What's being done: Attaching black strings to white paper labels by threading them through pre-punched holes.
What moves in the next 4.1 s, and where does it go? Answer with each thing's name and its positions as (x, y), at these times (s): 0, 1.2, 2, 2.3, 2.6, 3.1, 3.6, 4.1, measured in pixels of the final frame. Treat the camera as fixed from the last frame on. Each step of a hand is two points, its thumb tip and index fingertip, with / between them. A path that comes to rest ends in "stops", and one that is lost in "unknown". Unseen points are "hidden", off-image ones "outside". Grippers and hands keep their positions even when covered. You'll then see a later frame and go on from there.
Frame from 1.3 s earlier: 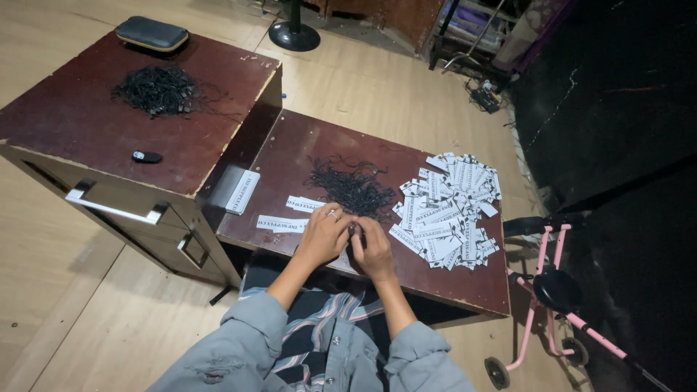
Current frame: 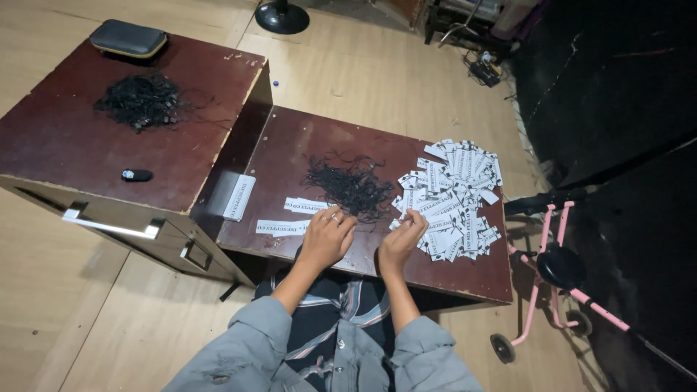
black string: hidden hidden (367, 200) (355, 205) (357, 204) (359, 206) (357, 206) (354, 206)
left hand: (353, 226)/(355, 221) (360, 229)/(364, 227) (352, 208)/(353, 207) (348, 208)/(350, 207) (352, 208)/(353, 208) (352, 208)/(353, 207) (352, 205)/(352, 205) (348, 203)/(349, 202)
right hand: (411, 223)/(406, 211) (372, 217)/(370, 194) (375, 201)/(369, 196) (356, 210)/(355, 206) (359, 208)/(356, 207) (365, 206)/(363, 206) (362, 207)/(360, 206) (355, 209)/(355, 208)

